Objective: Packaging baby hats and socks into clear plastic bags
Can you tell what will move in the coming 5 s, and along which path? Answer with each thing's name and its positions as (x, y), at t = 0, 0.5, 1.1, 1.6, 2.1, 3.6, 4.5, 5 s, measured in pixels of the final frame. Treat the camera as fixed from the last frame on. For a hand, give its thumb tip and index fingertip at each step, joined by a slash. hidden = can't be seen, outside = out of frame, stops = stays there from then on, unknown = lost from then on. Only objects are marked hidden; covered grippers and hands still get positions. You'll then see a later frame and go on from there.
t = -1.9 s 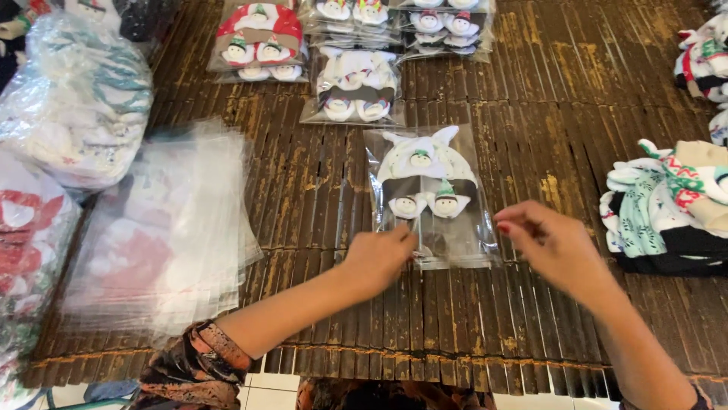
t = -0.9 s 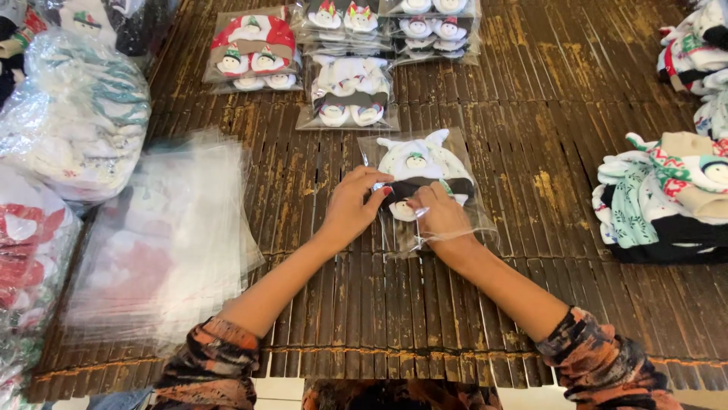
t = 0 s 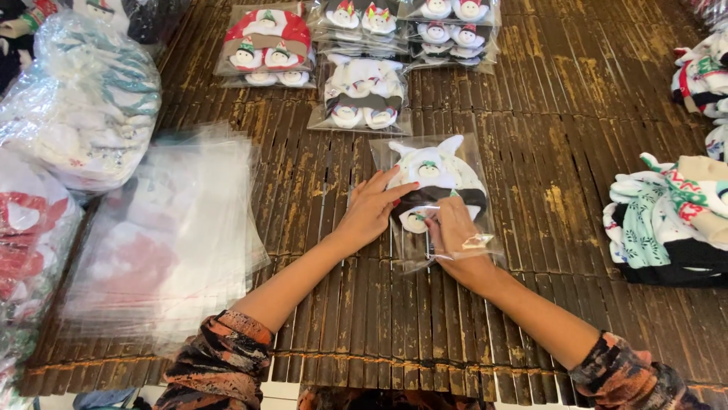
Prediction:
clear bag with white and black baby hat and socks: (433, 196) (436, 199) (442, 206) (441, 205) (439, 209) (441, 190) (390, 79) (359, 80)
left hand: (392, 201)/(417, 182) (391, 198)/(412, 174) (408, 200)/(413, 172) (398, 206)/(414, 192) (394, 227)/(383, 244) (392, 214)/(367, 200) (350, 98)/(340, 70) (322, 97)/(321, 89)
right hand: (429, 218)/(431, 217) (423, 201)/(423, 202) (426, 247)/(448, 202) (446, 280)/(453, 228) (515, 215)/(509, 229) (506, 204)/(501, 209) (439, 97)/(441, 79) (398, 100)/(403, 89)

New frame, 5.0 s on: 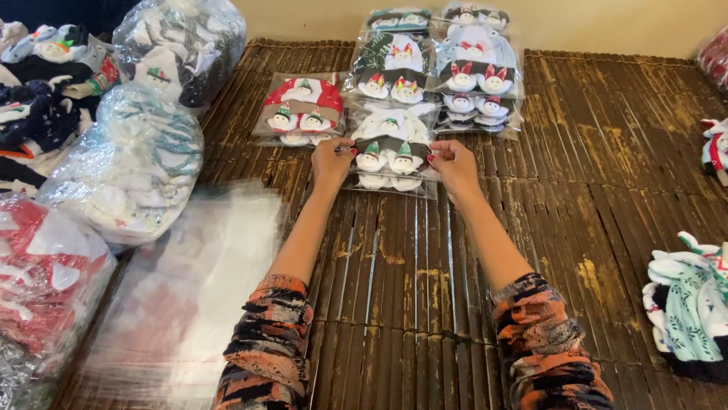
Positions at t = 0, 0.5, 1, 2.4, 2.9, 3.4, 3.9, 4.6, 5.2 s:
red, green and white patterned baby hat: (714, 262) (714, 262) outside (478, 299) stops
patterned baby sock with snowman face: hidden hidden hidden (436, 276) (430, 276) (437, 272) (451, 278) (469, 296) (457, 268)
patterned baby sock with snowman face: hidden hidden hidden (504, 297) (491, 290) (546, 274) (574, 300) stops
left hand: (353, 152)/(353, 145) (389, 157)/(377, 134) (452, 256)/(456, 234) (439, 280)/(432, 257) (423, 267)/(413, 253) (432, 262)/(417, 254) (437, 254)/(431, 253) (468, 283)/(464, 260) (449, 242)/(441, 226)
right hand: (427, 158)/(432, 147) (485, 199)/(477, 184) outside (507, 270)/(509, 264) (495, 272)/(505, 262) (556, 265)/(564, 229) (475, 272)/(468, 272) (489, 262)/(487, 260) (468, 292)/(462, 278)

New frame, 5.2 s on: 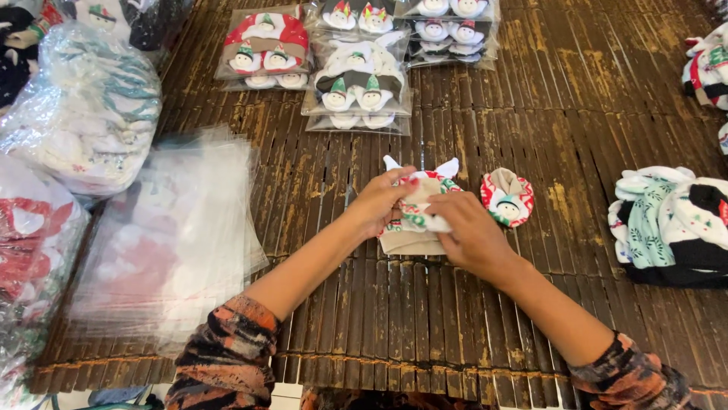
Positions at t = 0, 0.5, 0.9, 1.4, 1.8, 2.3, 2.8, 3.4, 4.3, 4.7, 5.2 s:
red, green and white patterned baby hat: (421, 214) (429, 212) (435, 198) (434, 203) (428, 202) stops
patterned baby sock with snowman face: (425, 205) (468, 195) (418, 230) (417, 234) (417, 237) (414, 236) (412, 242) stops
patterned baby sock with snowman face: (507, 197) (507, 197) (507, 197) (507, 197) (507, 197) (507, 197) (507, 197) (507, 197) (506, 198) (501, 192) (482, 209)
left hand: (418, 180)/(412, 167) (403, 233)/(410, 227) (404, 207)/(408, 205) (411, 216)/(410, 213) (401, 231)/(409, 220) (400, 225)/(407, 211) (394, 239)/(407, 232) (394, 238)/(400, 236) (403, 231)/(393, 233) (453, 206)/(461, 172) (464, 180)/(462, 172)
right hand: (435, 226)/(428, 212) (470, 186)/(470, 177) (433, 244)/(418, 233) (417, 243)/(411, 232) (447, 232)/(431, 224) (427, 243)/(426, 229) (426, 249)/(422, 237) (424, 232)/(424, 229) (526, 196)/(534, 188) (504, 183)/(513, 170) (482, 216)/(486, 171)

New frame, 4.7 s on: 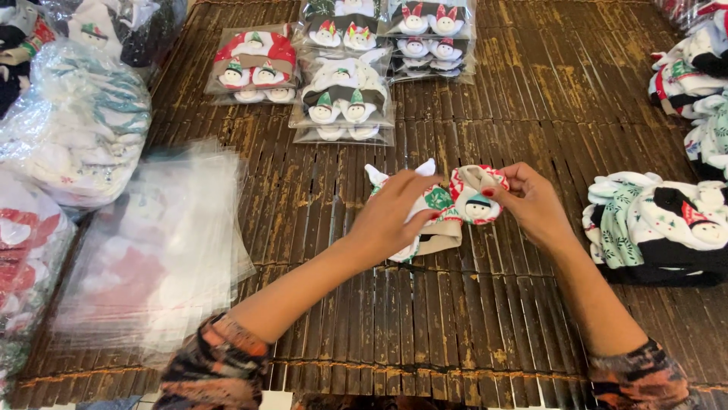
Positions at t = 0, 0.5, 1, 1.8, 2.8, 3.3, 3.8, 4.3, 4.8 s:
patterned baby sock with snowman face: (478, 195) (454, 209) (447, 208) (456, 202) (452, 214) (443, 207) (482, 200) (486, 207) (430, 235)
left hand: (436, 211)/(442, 179) (446, 186)/(444, 178) (457, 230)/(449, 168) (446, 221)/(452, 173) (451, 230)/(453, 173) (441, 199)/(433, 181) (435, 210)/(442, 205) (425, 220)/(422, 211) (421, 211)/(420, 207)
right hand: (485, 188)/(493, 175) (465, 221)/(467, 177) (464, 199)/(460, 191) (484, 192)/(485, 187) (464, 179)/(461, 175) (445, 217)/(452, 202) (487, 206)/(491, 188) (492, 203)/(495, 200) (431, 247)/(428, 242)

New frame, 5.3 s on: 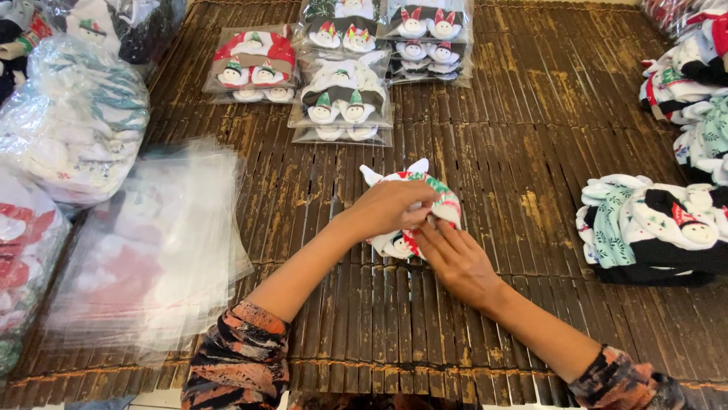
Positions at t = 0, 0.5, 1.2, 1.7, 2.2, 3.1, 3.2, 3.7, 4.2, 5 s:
patterned baby sock with snowman face: (396, 245) (396, 245) (396, 245) (396, 245) (400, 239) (406, 231) (403, 228) (394, 231) (392, 238) (392, 240)
patterned baby sock with snowman face: (421, 239) (429, 235) (439, 229) (439, 229) (437, 229) (442, 225) hidden hidden hidden (430, 237)
left hand: (423, 211)/(425, 209) (424, 212)/(428, 206) (427, 215)/(423, 214) (431, 215)/(432, 212) (420, 223)/(430, 213) (397, 229)/(405, 211) (392, 226)/(394, 211) (382, 228)/(385, 219) (380, 238)/(389, 227) (391, 230)/(384, 230)
right hand: (428, 245)/(418, 233) (429, 229)/(423, 216) (441, 240)/(453, 224) (439, 235)/(456, 224) (443, 231)/(445, 220) (437, 222)/(431, 217) (423, 230)/(420, 226) (404, 230)/(402, 221) (410, 246)/(405, 239) (448, 203)/(442, 196)

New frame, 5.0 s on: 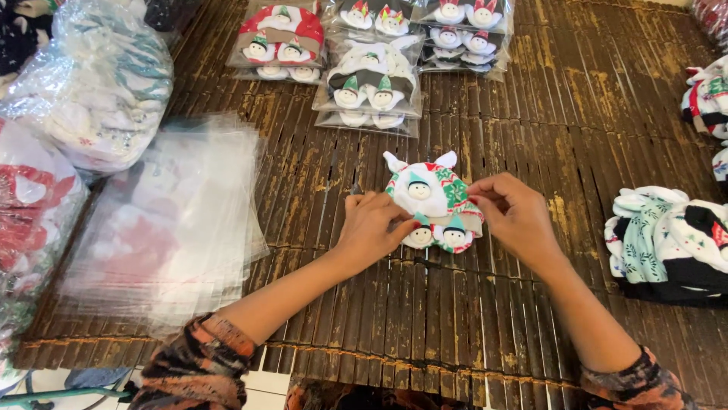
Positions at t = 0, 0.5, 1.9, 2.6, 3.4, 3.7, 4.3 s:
patterned baby sock with snowman face: (417, 233) (417, 230) (418, 223) stops
left hand: (413, 223)/(405, 222) (410, 221)/(408, 216) (414, 238)/(412, 237) (401, 231)/(416, 228) (401, 192)/(399, 176) (407, 192)/(415, 165) (221, 166)/(214, 154)
right hand: (474, 199)/(469, 192) (476, 211)/(477, 207) (443, 243)/(442, 228) (457, 229)/(444, 219) (472, 191)/(473, 188) (475, 198)/(484, 182) (460, 211)/(458, 189)

